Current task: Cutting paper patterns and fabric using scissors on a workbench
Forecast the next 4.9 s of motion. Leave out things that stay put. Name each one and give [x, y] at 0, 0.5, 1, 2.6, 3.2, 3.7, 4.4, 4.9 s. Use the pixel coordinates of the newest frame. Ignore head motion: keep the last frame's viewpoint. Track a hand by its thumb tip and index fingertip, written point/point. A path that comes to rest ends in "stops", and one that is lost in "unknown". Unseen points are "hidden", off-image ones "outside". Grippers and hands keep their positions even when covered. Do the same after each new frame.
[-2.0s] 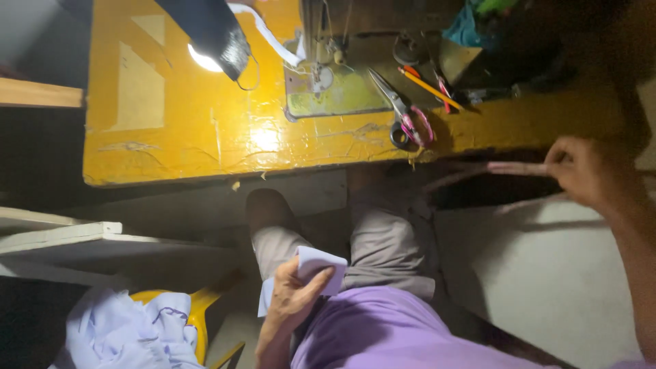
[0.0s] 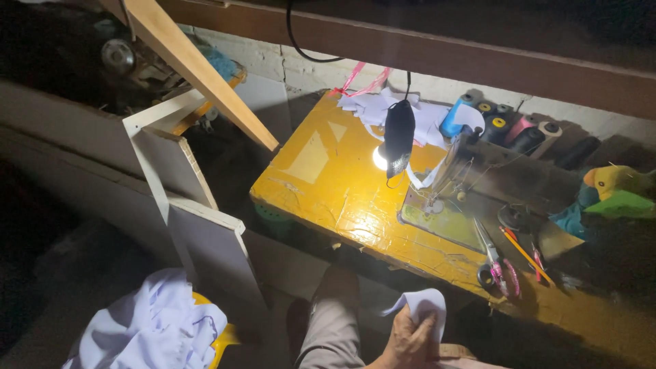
small pale lavender fabric piece: [422, 306] [388, 305] [337, 324] [326, 294] [369, 300] [357, 244] [355, 168] [337, 137]
thin pink fabric strips: hidden hidden [569, 283] [627, 327] [627, 327] [627, 327] hidden hidden
left hand: [432, 314]/[431, 307] [391, 311]/[393, 307] [335, 330]/[341, 330] [321, 295]/[322, 298] [378, 306]/[359, 313] [327, 263]/[333, 223] [360, 195]/[363, 179] [319, 160]/[321, 143]

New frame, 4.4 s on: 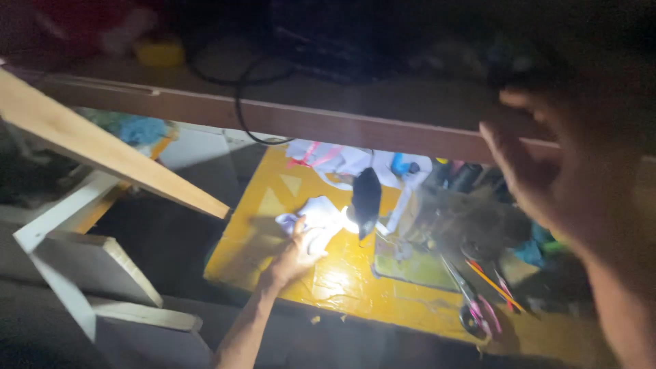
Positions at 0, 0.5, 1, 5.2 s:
small pale lavender fabric piece: [316, 221] [300, 210] [300, 210] hidden
left hand: [325, 249]/[325, 231] [284, 236]/[283, 216] [212, 160]/[213, 143] [346, 253]/[345, 238]

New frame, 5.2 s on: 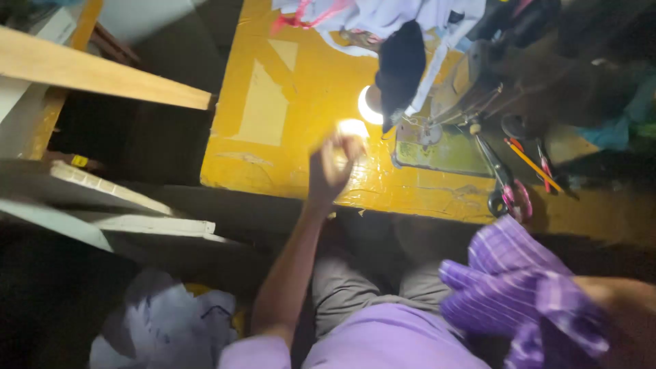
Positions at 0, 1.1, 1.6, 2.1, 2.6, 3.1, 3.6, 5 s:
purple checked fabric: [518, 292] [324, 177] [329, 164] [347, 170] [338, 163] [342, 197] [328, 142] [324, 184]
left hand: [366, 152]/[365, 134] [311, 100]/[301, 103] unknown
right hand: [555, 325]/[527, 297] [431, 174]/[440, 163] [427, 199]/[432, 196] [474, 187]/[477, 180] [450, 199]/[458, 202] [483, 272]/[491, 259] [425, 208]/[435, 199] [487, 212]/[502, 197]

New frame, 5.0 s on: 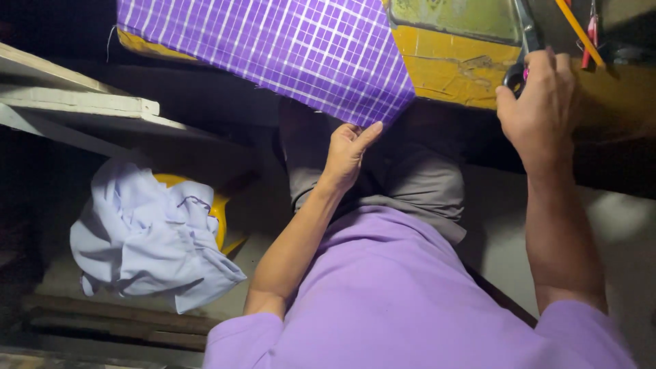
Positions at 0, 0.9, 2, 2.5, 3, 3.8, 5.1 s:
purple checked fabric: [292, 43] [327, 73] [336, 85] [333, 87] [327, 85] [317, 82] [293, 76]
scissors with black and pink handles: [530, 43] [506, 158] [428, 195] [427, 195] [423, 191] [416, 181] [406, 174]
left hand: [380, 126]/[380, 119] [406, 143]/[403, 148] [404, 150]/[399, 152] [401, 152]/[397, 153] [401, 157]/[396, 159] [404, 163]/[397, 160] [397, 156]/[394, 160]
right hand: [502, 88]/[528, 65] [495, 185]/[503, 145] [420, 229]/[417, 204] [420, 231]/[418, 207] [412, 222]/[411, 198] [406, 217]/[406, 195] [394, 208]/[395, 186]

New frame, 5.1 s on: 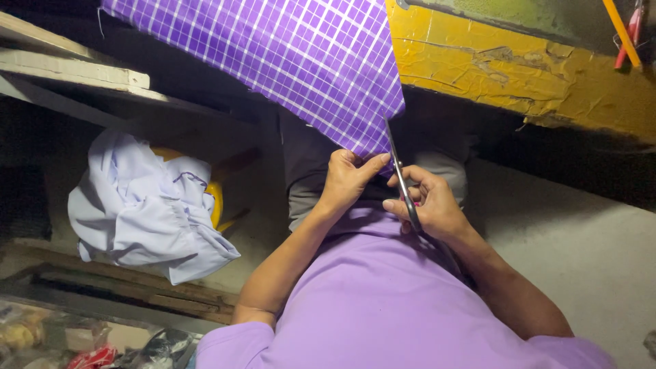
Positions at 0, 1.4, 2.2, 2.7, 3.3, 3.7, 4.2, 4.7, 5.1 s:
purple checked fabric: [287, 59] [275, 57] [265, 34] [261, 42] [259, 36] [260, 36] [258, 35] stops
scissors with black and pink handles: [401, 174] [395, 163] [387, 143] [387, 138] [381, 122] [379, 115] [377, 106] [375, 102] [371, 98]
left hand: [393, 154]/[390, 158] [383, 175]/[385, 169] [381, 179]/[384, 175] [383, 178]/[386, 172] [383, 184]/[388, 175] [381, 187]/[385, 180] [378, 191]/[380, 186] [376, 196]/[378, 190] [374, 198]/[377, 192]
right hand: [385, 208]/[389, 185] [378, 197]/[383, 178] [370, 180]/[376, 161] [371, 172]/[375, 157] [365, 154]/[369, 142] [365, 146]/[368, 136] [362, 135]/[365, 130] [360, 130]/[365, 125] [352, 130]/[360, 120]

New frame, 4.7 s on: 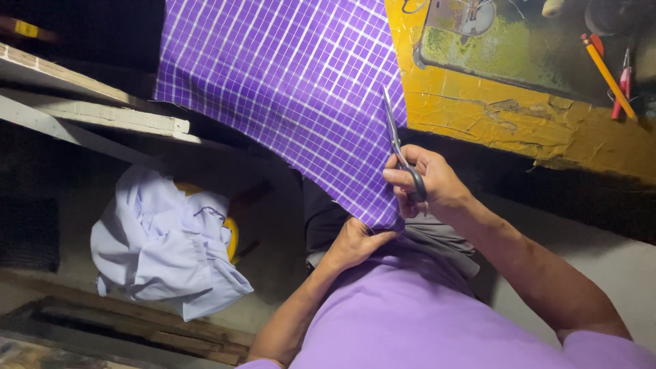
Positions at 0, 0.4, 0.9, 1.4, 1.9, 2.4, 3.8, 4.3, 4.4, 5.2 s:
purple checked fabric: [291, 90] [289, 86] [289, 74] [285, 80] [289, 76] [287, 69] [270, 9] [267, 37] [265, 32] [259, 24]
scissors with black and pink handles: [398, 149] [393, 145] [390, 132] [383, 120] [385, 111] [379, 95] [370, 53] [373, 99] [369, 89] [362, 70]
left hand: [396, 233]/[399, 228] [395, 235]/[397, 229] [392, 243]/[393, 231] [389, 243]/[392, 232] [388, 243]/[391, 235] [386, 242]/[388, 233] outside [313, 43]/outside [311, 42]/outside [308, 39]/outside
right hand: [384, 174]/[388, 168] [377, 173]/[382, 164] [376, 160]/[382, 154] [369, 141]/[377, 138] [367, 132]/[377, 128] [361, 113]/[371, 113] [355, 72]/[368, 75] [363, 123]/[372, 127] [355, 110]/[365, 113] [347, 89]/[355, 98]

